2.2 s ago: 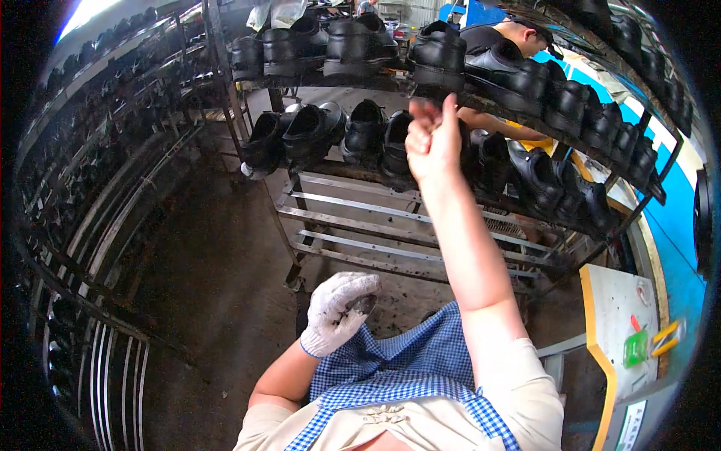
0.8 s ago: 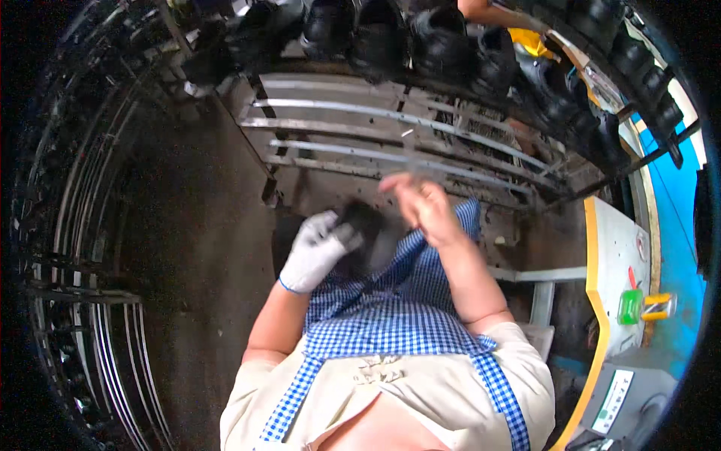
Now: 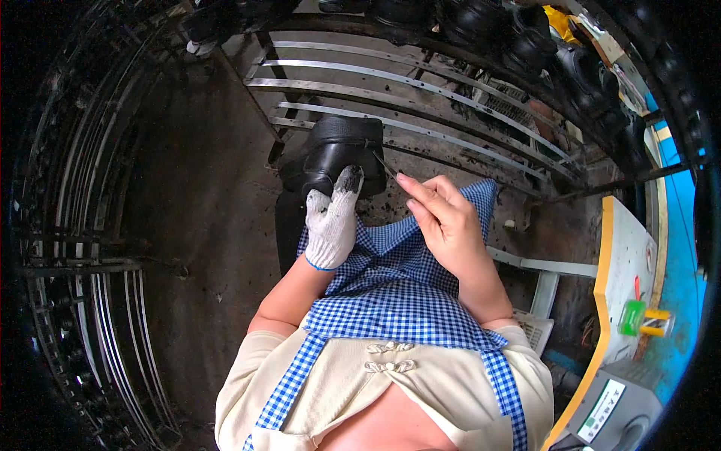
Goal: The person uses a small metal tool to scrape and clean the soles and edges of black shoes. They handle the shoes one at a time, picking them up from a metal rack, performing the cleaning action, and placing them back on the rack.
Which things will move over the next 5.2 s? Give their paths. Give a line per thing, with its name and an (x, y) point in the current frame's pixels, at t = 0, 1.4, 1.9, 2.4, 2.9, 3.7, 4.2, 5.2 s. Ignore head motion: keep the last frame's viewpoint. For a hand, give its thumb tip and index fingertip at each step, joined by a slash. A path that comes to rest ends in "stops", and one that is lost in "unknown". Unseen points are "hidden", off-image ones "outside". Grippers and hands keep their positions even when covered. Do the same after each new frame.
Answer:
small metal knife with yellow handle: (392, 173) (418, 156) (407, 191) (420, 185) (431, 180) (413, 205) (372, 199) (380, 202)
black leather shoe: (340, 158) (360, 174) (362, 179) (348, 165) (360, 171) (345, 170) (359, 161) (369, 162)
left hand: (359, 204)/(352, 165) (367, 201)/(365, 181) (378, 208)/(378, 185) (393, 246)/(386, 234) (312, 202)/(324, 192) (325, 175)/(344, 165) (355, 196)/(359, 177) (365, 209)/(364, 188)
right hand: (410, 205)/(401, 177) (400, 169)/(402, 142) (405, 169)/(407, 158) (415, 198)/(404, 178) (412, 216)/(415, 181) (397, 219)/(404, 196) (390, 192)/(388, 180) (394, 207)/(399, 192)

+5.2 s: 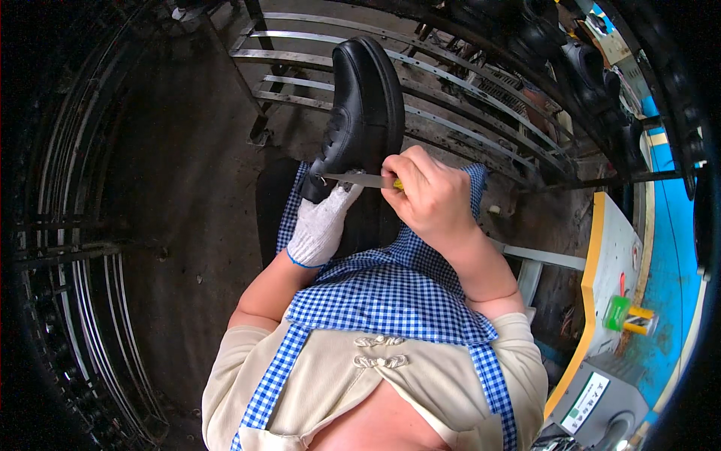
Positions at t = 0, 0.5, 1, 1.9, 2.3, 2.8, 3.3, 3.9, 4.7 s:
small metal knife with yellow handle: (372, 180) (382, 171) (395, 210) (372, 161) (365, 142) (358, 169) (374, 220) (471, 125) (482, 129)
black leather shoe: (360, 138) (364, 151) (353, 154) (333, 147) (334, 147) (345, 139) (340, 142) (391, 143) (363, 159)
left hand: (354, 187)/(353, 165) (358, 175)/(360, 160) (341, 161)/(356, 149) (316, 151)/(337, 144) (333, 160)/(347, 149) (346, 176)/(340, 154) (335, 156)/(349, 150) (375, 201)/(378, 176) (351, 205)/(356, 175)
right hand: (386, 187)/(393, 171) (388, 174)/(400, 166) (400, 212)/(408, 203) (396, 196)/(383, 167) (382, 179)/(376, 146) (379, 162)/(374, 146) (378, 215)/(381, 205) (427, 145)/(438, 108) (443, 177)/(444, 144)

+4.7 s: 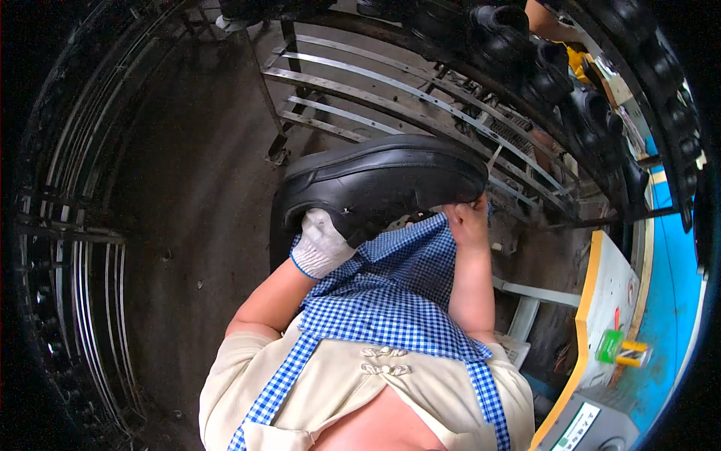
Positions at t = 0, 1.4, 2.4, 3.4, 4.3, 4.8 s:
small metal knife with yellow handle: (490, 167) outside hidden hidden (394, 154) (387, 179)
black leather shoe: (381, 186) outside stops
black leather shoe: hidden hidden (346, 88) (354, 186) (333, 135) outside
left hand: (364, 228)/(371, 201) (260, 30)/outside (362, 201)/(365, 176) (319, 153)/(295, 119) (323, 208)/(296, 163) (268, 23)/outside
right hand: (452, 209)/(455, 179) outside (401, 154)/(361, 156) (359, 242)/(361, 222) (380, 193)/(371, 172) (351, 219)/(353, 164)

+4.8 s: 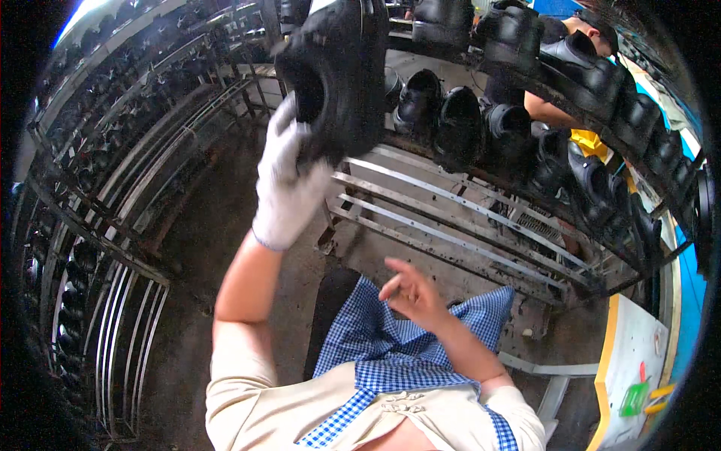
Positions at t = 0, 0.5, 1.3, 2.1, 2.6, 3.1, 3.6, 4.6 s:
small metal knife with yellow handle: (417, 273) (411, 293) (412, 294) (412, 284) (451, 261) (433, 296) (431, 296) (425, 296)
black leather shoe: (336, 79) (371, 5) (361, 12) hidden hidden hidden hidden hidden
black leather shoe: (293, 14) (293, 14) (242, 161) (385, 269) (394, 277) (373, 236) (381, 256) (383, 311)
left hand: (331, 154)/(327, 127) outside (208, 217)/(185, 202) (384, 283)/(389, 266) (396, 289)/(401, 271) (367, 258)/(363, 240) (409, 337)/(405, 321) (394, 293)/(401, 256)
right hand: (385, 302)/(389, 260) (408, 302)/(401, 292) (395, 296)/(388, 288) (417, 284)/(410, 264) (423, 271)/(428, 268) (411, 302)/(410, 290) (437, 291)/(421, 281) (431, 294)/(421, 277)

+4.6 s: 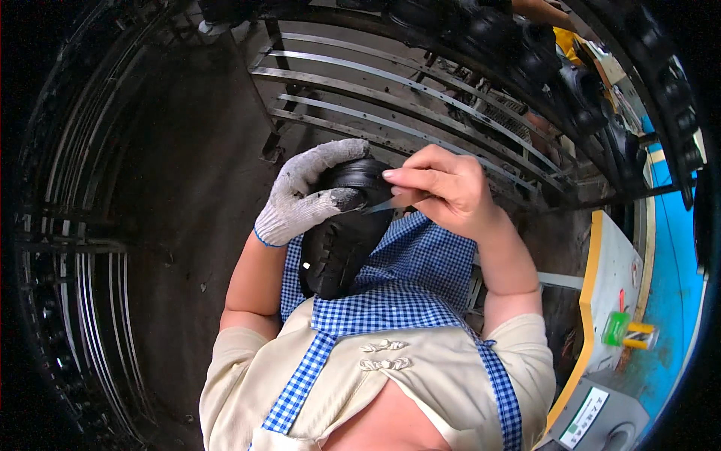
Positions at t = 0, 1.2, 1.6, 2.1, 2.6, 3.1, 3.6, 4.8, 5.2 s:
small metal knife with yellow handle: (397, 202) (385, 201) (380, 199) (391, 192) (426, 219) (435, 202) (444, 185) (423, 196) (386, 204)
black leather shoe: (344, 225) (348, 227) (348, 227) (348, 227) (309, 198) (325, 203) (353, 170) (344, 201) (347, 205)
left hand: (356, 201)/(359, 151) (361, 213)/(354, 157) (356, 211)/(346, 158) (358, 212)/(346, 158) (257, 154)/(261, 130) (242, 149)/(263, 135) (253, 150)/(269, 144) (336, 200)/(339, 193) (330, 192)/(349, 187)
right hand: (404, 199)/(389, 177) (415, 215)/(396, 199) (407, 215)/(390, 199) (424, 208)/(404, 192) (405, 232)/(407, 195) (380, 265)/(395, 202) (431, 205)/(413, 196) (402, 204)/(398, 178) (418, 222)/(393, 204)

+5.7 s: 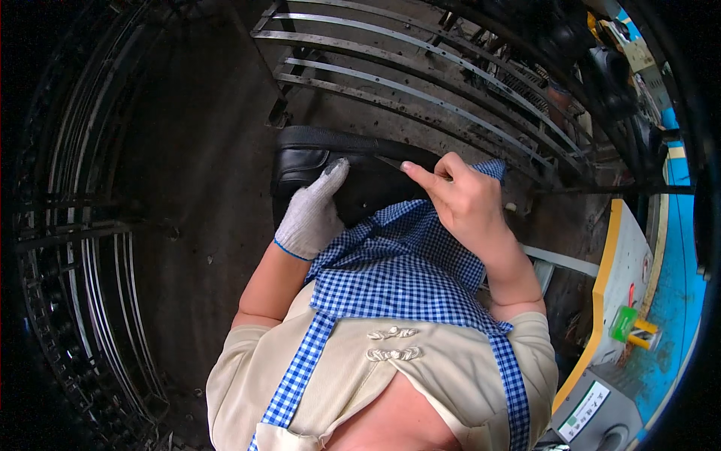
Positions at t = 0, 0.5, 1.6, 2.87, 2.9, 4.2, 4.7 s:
small metal knife with yellow handle: (399, 165) (398, 167) (400, 155) (449, 159) (449, 153) (502, 172) (617, 195)
black leather shoe: (355, 175) (356, 175) (352, 175) (366, 171) (367, 165) hidden hidden
left hand: (341, 159)/(363, 156) (342, 163)/(364, 158) (341, 162)/(361, 155) (330, 184)/(343, 168) (339, 198)/(343, 176) unknown
right hand: (431, 186)/(407, 167) (432, 188)/(408, 170) (426, 178)/(403, 158) (429, 180)/(438, 148) (432, 175)/(439, 147) (497, 178)/(479, 163) (608, 189)/(587, 195)

